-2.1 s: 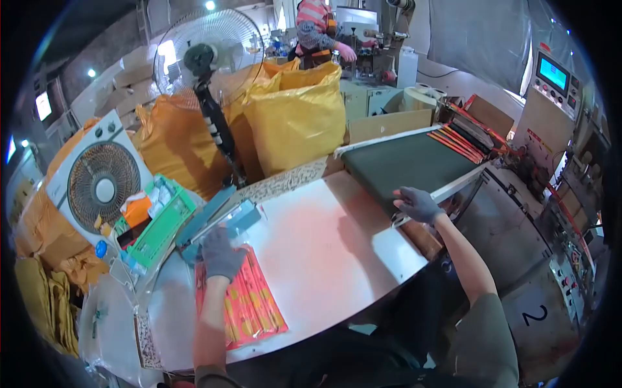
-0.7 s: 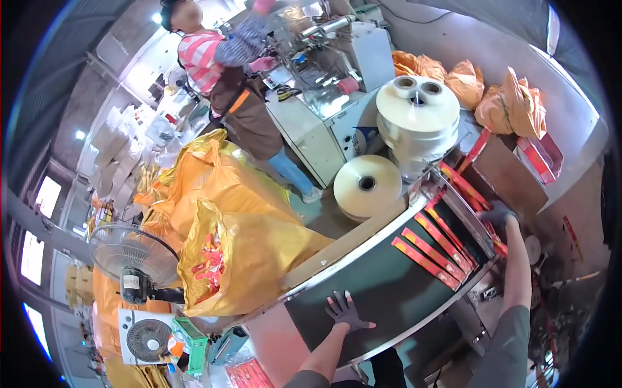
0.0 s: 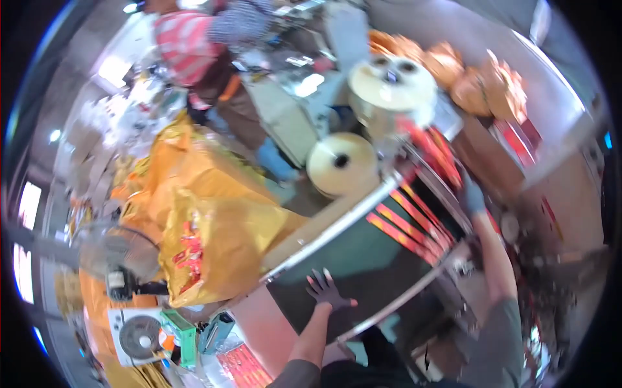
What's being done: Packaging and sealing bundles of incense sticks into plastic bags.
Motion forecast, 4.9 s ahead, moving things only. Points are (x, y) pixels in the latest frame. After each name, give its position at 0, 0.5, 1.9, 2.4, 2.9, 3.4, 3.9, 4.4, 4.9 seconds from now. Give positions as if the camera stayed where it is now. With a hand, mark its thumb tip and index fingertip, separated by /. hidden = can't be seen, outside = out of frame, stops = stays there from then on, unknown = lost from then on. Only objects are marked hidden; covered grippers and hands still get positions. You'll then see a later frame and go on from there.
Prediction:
tangled bunch of red wrapper strips: (439, 157) (327, 273) (328, 238) (328, 260) (335, 253) (249, 318) (137, 313) (153, 241) (162, 292)
left hand: (354, 302)/(321, 270) (333, 287)/(319, 263) (292, 264)/(279, 251) (321, 263)/(315, 252) (316, 251)/(314, 238) (267, 302)/(268, 285) (218, 310)/(219, 298) (196, 351)/(193, 346) outside/(307, 386)
right hand: (457, 185)/(461, 168) (343, 289)/(345, 279) (417, 177)/(416, 163) (364, 238)/(360, 198) (324, 270)/(321, 237) (314, 245)/(298, 216) (154, 179)/(163, 163) (148, 196)/(154, 192) (160, 211)/(165, 204)

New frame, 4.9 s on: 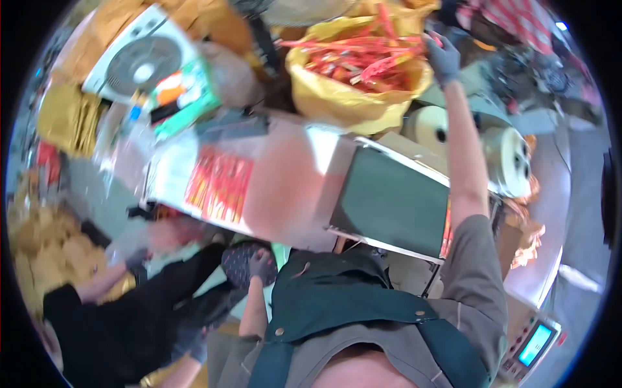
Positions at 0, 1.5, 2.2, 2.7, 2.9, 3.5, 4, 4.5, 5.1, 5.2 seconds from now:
single wooden stick: hidden hidden (355, 254) (371, 280) (361, 291) (309, 301) (563, 237) hidden hidden hidden
left hand: (269, 248)/(269, 245) (272, 244)/(273, 239) (258, 260)/(257, 256) (335, 258)/(336, 244) (333, 278)/(332, 256) (277, 296)/(278, 290) (285, 274)/(291, 260) (280, 289)/(277, 285) (273, 311)/(272, 308) (271, 309)/(270, 306)
right hand: (430, 35)/(428, 34) (383, 244)/(379, 245) (353, 251)/(349, 251) (379, 301)/(365, 294) (372, 310)/(355, 303) (337, 320)/(329, 303) (525, 273)/(542, 246) (341, 255)/(344, 248) (356, 259)/(357, 260) (351, 257)/(352, 258)

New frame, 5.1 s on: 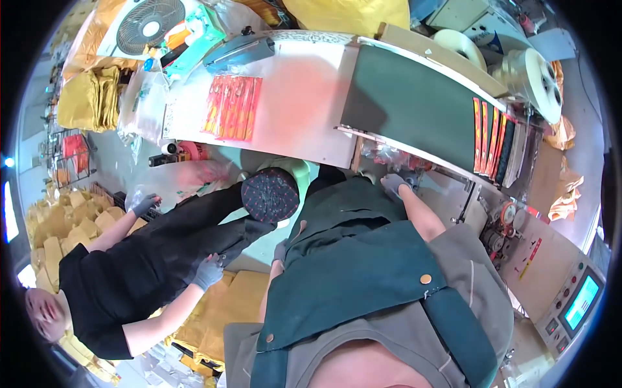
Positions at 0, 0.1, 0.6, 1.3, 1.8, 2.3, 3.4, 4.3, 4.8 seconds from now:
left hand: (288, 247)/(287, 245) (284, 243)/(283, 240) (286, 229)/(285, 225) (285, 195)/(283, 195) (271, 165)/(273, 166) (236, 152)/(237, 153) (351, 149)/(350, 145) (497, 179)/(496, 175) (502, 187)/(489, 176)
right hand: (374, 181)/(377, 183) (368, 177)/(370, 179) (367, 171)/(368, 174) (397, 180)/(393, 181) (374, 190)/(371, 188) (385, 217)/(380, 215) (381, 306)/(380, 310) (369, 308)/(367, 307) (368, 309)/(367, 309)

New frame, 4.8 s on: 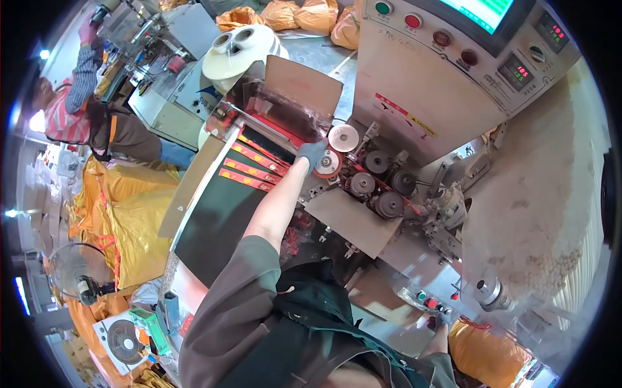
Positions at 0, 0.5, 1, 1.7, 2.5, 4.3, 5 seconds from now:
left hand: (324, 139)/(315, 150) (316, 140)/(315, 148) (319, 146)/(315, 145) (318, 142)/(321, 142) (332, 147)/(332, 147) (221, 74)/(226, 78) unknown
right hand: (431, 316)/(431, 316) (434, 313)/(434, 311) (434, 309)/(435, 308) (433, 310)/(433, 308) (428, 291)/(426, 293) (433, 307)/(436, 305) (430, 298)/(439, 299)

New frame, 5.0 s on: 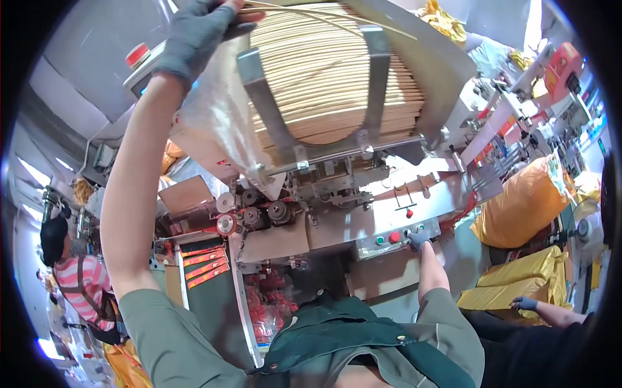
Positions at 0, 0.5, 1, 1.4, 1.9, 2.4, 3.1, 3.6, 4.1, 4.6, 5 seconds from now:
red and yellow stick packet: hidden hidden (193, 229) (194, 232) (204, 231) (282, 299) hidden hidden hidden hidden hidden
left hand: outside (134, 64)/(136, 61) (207, 226)/(206, 220) (216, 223)/(216, 217) (187, 242)/(186, 243) (267, 304)/(263, 296) (277, 328)/(275, 325) (281, 320)/(279, 314) (278, 316)/(275, 312) (274, 317)/(269, 311) (247, 282)/(242, 275)
right hand: (406, 234)/(416, 228) (403, 234)/(416, 225) (415, 239)/(427, 227) (416, 244)/(429, 230) (415, 245)/(429, 232) (407, 241)/(421, 225) (406, 239)/(415, 226) (408, 239)/(417, 227) (387, 246)/(393, 233) (382, 262)/(382, 241) (380, 258)/(384, 238)

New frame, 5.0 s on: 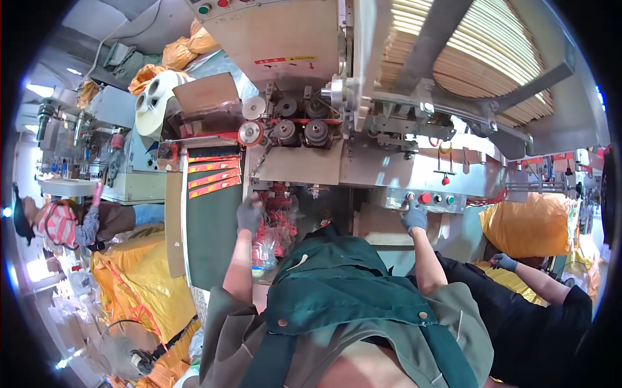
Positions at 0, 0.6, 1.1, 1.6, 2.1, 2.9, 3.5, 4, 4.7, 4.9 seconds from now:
red and yellow stick packet: hidden (206, 135) (156, 153) (240, 259) (404, 313) (295, 316) (232, 310) (155, 336) hidden hidden
left hand: (256, 204)/(251, 195) (233, 126)/(233, 117) (132, 180)/(129, 180) (242, 263)/(231, 248) (384, 343)/(391, 324) (300, 338)/(308, 325) (247, 318)/(245, 312) (154, 341)/(149, 340) (279, 353)/(266, 348) (274, 348)/(262, 343)
right hand: (399, 213)/(409, 195) (412, 226)/(419, 221) (415, 247)/(415, 247) (263, 283)/(249, 256) (429, 313)/(421, 303) (313, 351)/(298, 340) outside (441, 175)/(440, 152) (318, 319)/(320, 315) (303, 280)/(309, 278)

